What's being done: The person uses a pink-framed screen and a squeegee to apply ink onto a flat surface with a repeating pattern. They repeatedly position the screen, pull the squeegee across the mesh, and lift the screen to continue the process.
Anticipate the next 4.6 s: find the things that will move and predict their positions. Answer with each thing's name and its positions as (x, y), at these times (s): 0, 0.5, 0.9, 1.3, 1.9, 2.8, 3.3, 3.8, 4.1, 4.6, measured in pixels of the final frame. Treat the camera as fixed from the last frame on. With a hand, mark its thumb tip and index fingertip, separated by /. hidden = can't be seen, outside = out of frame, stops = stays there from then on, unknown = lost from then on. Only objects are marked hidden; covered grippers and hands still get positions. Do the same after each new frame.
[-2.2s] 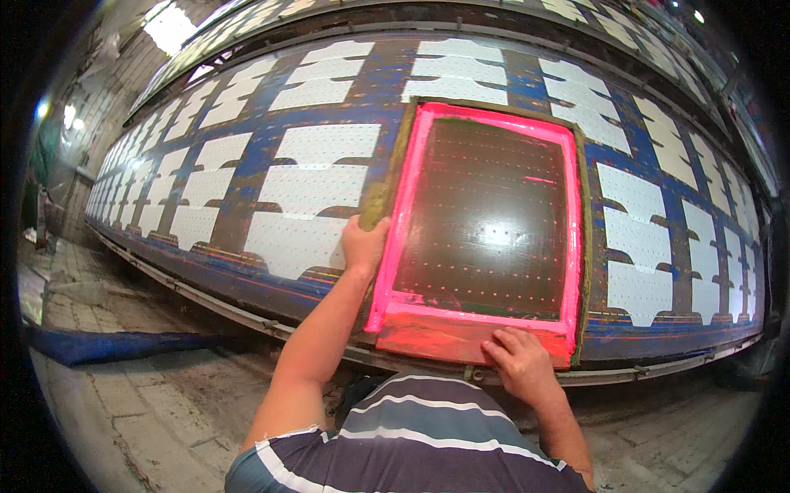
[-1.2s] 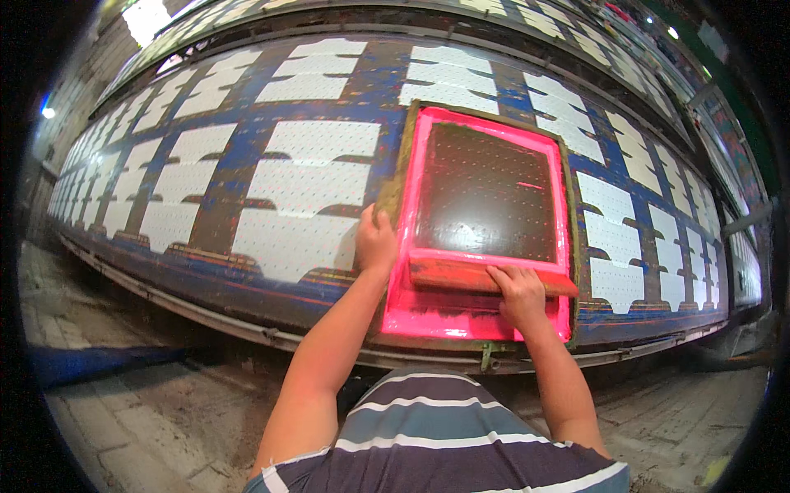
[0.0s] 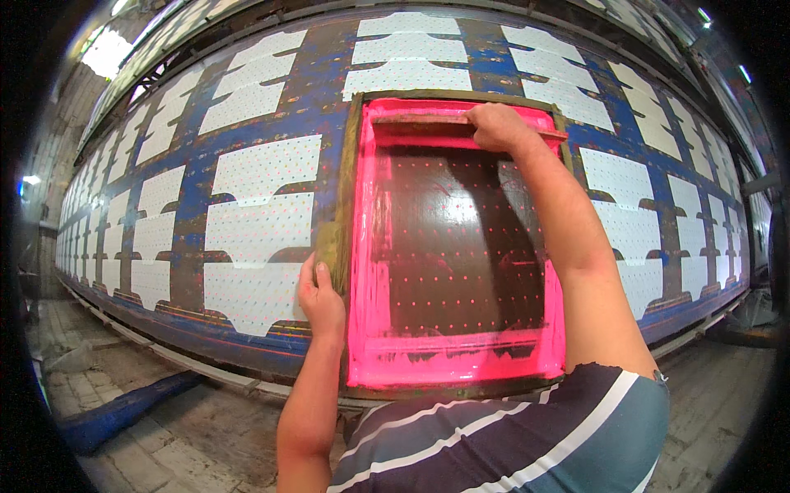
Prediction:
pink-edged printing screen: (454, 238) (460, 249) (465, 248) (459, 237) (465, 250) (594, 247) (629, 249) (617, 244) (623, 242) (625, 238)
red-stained wooden squeegee: (469, 127) (478, 289) (469, 364) (472, 379) (465, 375) (581, 350) (620, 343) (626, 342) (630, 329) (632, 333)
left hand: (320, 263)/(322, 251) (327, 248)/(322, 235) (346, 241)/(327, 233) (334, 244)/(324, 239) (329, 254)/(323, 247) (469, 243)/(457, 231) (553, 253)/(540, 247) (556, 254)/(539, 249) (565, 248)/(541, 235) (562, 242)/(535, 224)
right hand: (480, 130)/(472, 126) (494, 294)/(475, 282) (473, 369)/(469, 359) (472, 407)/(477, 380) (561, 317)/(570, 289) (649, 293)/(653, 273) (665, 293)/(671, 274) (644, 350)/(650, 333) (642, 338)/(641, 327) (640, 342)/(631, 329)

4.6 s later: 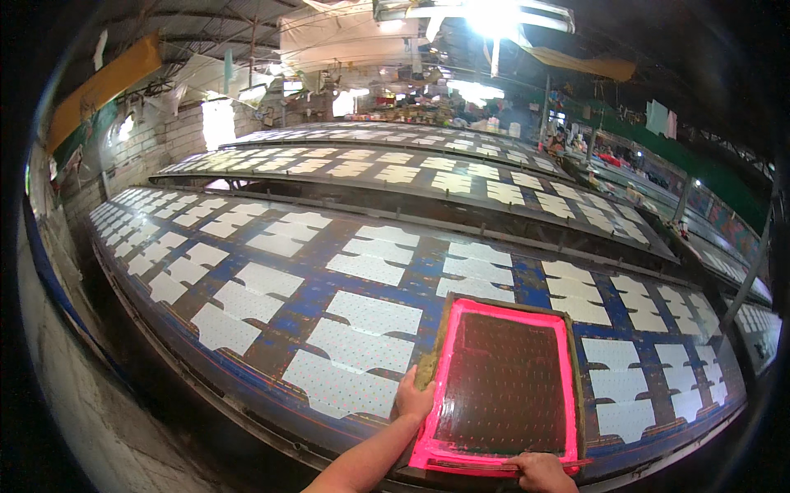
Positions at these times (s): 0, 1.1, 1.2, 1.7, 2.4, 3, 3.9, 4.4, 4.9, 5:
pink-edged printing screen: (504, 386) (497, 391) (497, 390) (497, 393) (504, 397) (495, 398) (504, 394) (526, 387) (595, 389) (605, 392)
red-stained wooden squeegee: (506, 466) (506, 323) (507, 322) (513, 328) (506, 454) (508, 474) (492, 484) (515, 473) (592, 464) (603, 464)
left hand: (433, 383)/(413, 367) (407, 384)/(403, 378) (406, 384)/(402, 379) (406, 381)/(402, 378) (427, 380)/(411, 370) (414, 379)/(402, 368) (403, 383)/(396, 382) (415, 379)/(409, 375) (519, 388)/(512, 382) (534, 393)/(526, 389)
right hand: (518, 475)/(506, 463) (513, 329)/(504, 322) (513, 325)/(504, 318) (516, 332)/(510, 329) (516, 460)/(505, 449) outside/(514, 477) (569, 446)/(570, 430) (591, 429)/(590, 418) (640, 422)/(639, 413) (647, 424)/(646, 415)

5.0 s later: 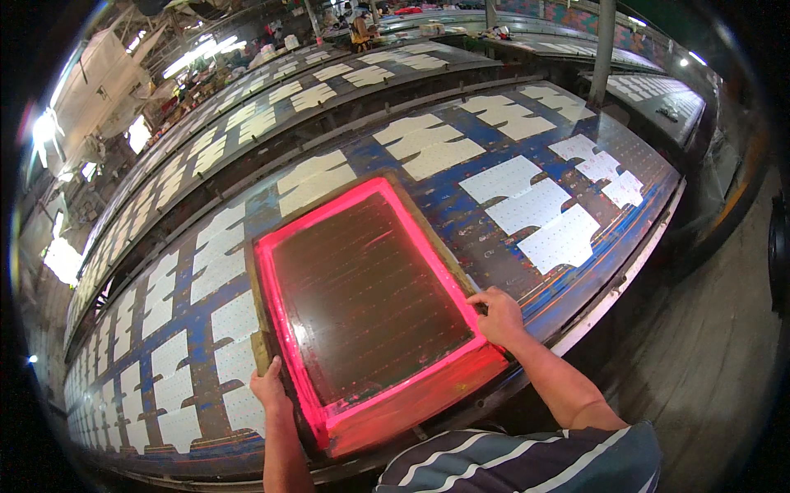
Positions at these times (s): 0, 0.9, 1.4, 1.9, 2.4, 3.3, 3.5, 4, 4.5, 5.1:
pink-edged printing screen: (367, 311) (411, 295) (412, 297) (408, 304) (406, 302) (399, 296) (401, 296) (406, 299) stops
red-stained wooden squeegee: (422, 399) (462, 383) (458, 371) (467, 381) (431, 325) (363, 213) (371, 214) (419, 300) (462, 375) (481, 372)
left hand: (278, 358)/(272, 355) (319, 348)/(312, 350) (319, 340)/(313, 338) (316, 337)/(306, 336) (314, 343)/(307, 341) (311, 360)/(306, 359) (309, 356)/(306, 353) (313, 345)/(309, 344) (327, 340)/(309, 340) (312, 346)/(306, 349)
right hand: (480, 314)/(470, 303) (514, 303)/(511, 288) (489, 371)/(465, 362) (489, 374)/(463, 370) (446, 324)/(425, 317) (376, 208)/(361, 208) (376, 212)/(369, 212) (430, 298)/(415, 297) (470, 383)/(458, 366) (525, 352)/(522, 339)

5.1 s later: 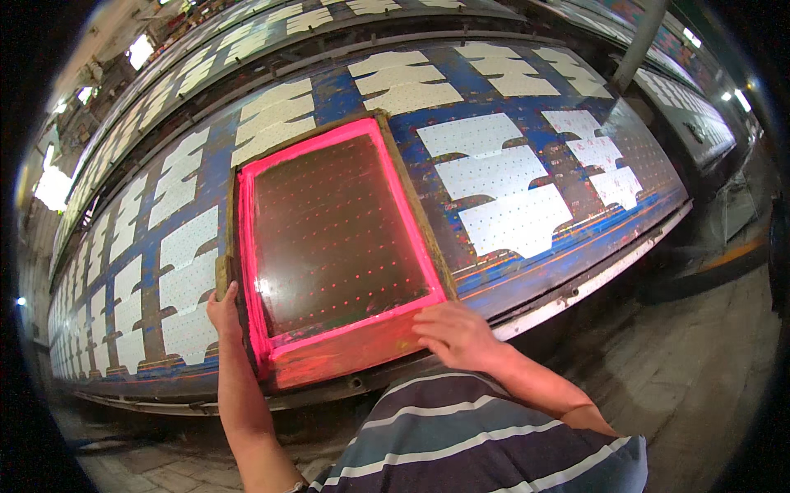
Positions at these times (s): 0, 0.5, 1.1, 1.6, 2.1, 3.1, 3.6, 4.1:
pink-edged printing screen: (336, 249) (334, 248) (336, 241) (405, 205) (497, 188) (494, 198) stops
red-stained wooden squeegee: (364, 350) (365, 352) (365, 357) (448, 312) (539, 284) (553, 273) (542, 245) (538, 266)
left hand: (234, 282)/(231, 283) (233, 285)/(231, 287) (232, 289)/(231, 289) (280, 251)/(271, 249) (392, 221)/(378, 219) (406, 220)/(394, 220) (404, 205)/(386, 209) (403, 204)/(384, 208)
right hand: (422, 343)/(420, 327) (439, 283)/(439, 256) (440, 266)/(431, 249) (513, 217)/(507, 204) (579, 211)/(573, 200) (572, 284)/(560, 269) (552, 248)/(539, 245) (553, 267)/(534, 265)

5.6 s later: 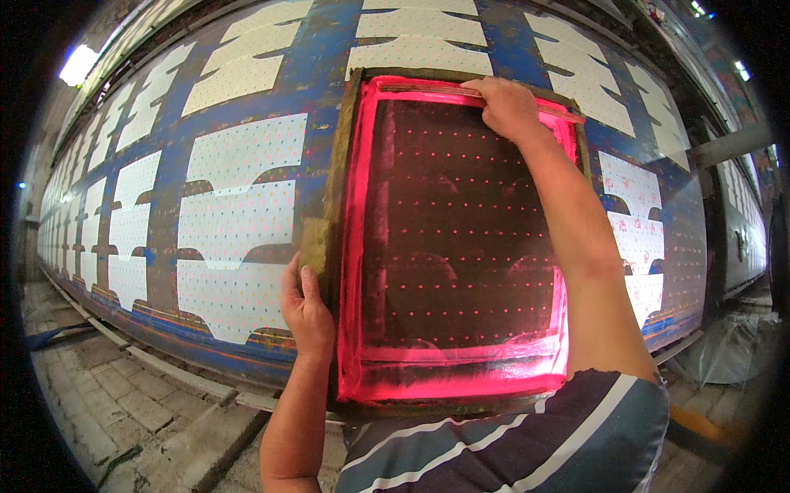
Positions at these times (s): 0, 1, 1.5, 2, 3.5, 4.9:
pink-edged printing screen: (460, 234) (468, 258) (473, 249) (484, 259) (632, 301) (697, 302)
red-stained wooden squeegee: (481, 99) (477, 359) (470, 399) (465, 381) (585, 408) (671, 381)
left hand: (304, 268)/(307, 251) (329, 240)/(306, 225) (329, 239)/(308, 226) (317, 249)/(304, 240) (473, 310)/(457, 289) (649, 323)/(644, 312)
right hand: (488, 101)/(466, 84) (482, 364)/(465, 349) (446, 419)/(458, 385) (572, 340)/(587, 306) (681, 344)/(674, 315) (709, 338)/(706, 321)

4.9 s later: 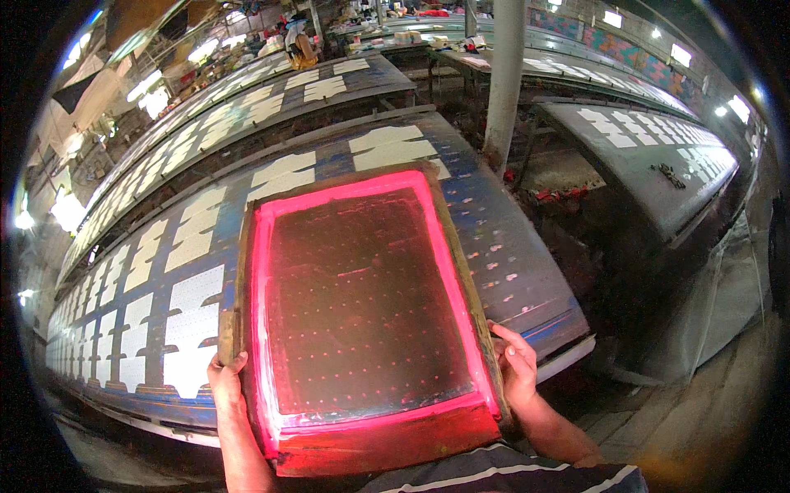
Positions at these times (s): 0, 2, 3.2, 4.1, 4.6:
pink-edged printing screen: (364, 317) (538, 289) (528, 267) (290, 184) (270, 174)
red-stained wooden squeegee: (389, 444) (528, 425) (515, 399) (229, 323) (211, 294)
left hand: (243, 356)/(238, 348) (372, 304)/(350, 301) (359, 268)/(355, 269) (173, 201)/(178, 199) (188, 200)/(192, 199)
right hand: (511, 349)/(493, 328) (629, 337)/(624, 317) (621, 304)/(619, 283) (372, 228)/(381, 212) (328, 209)/(343, 194)

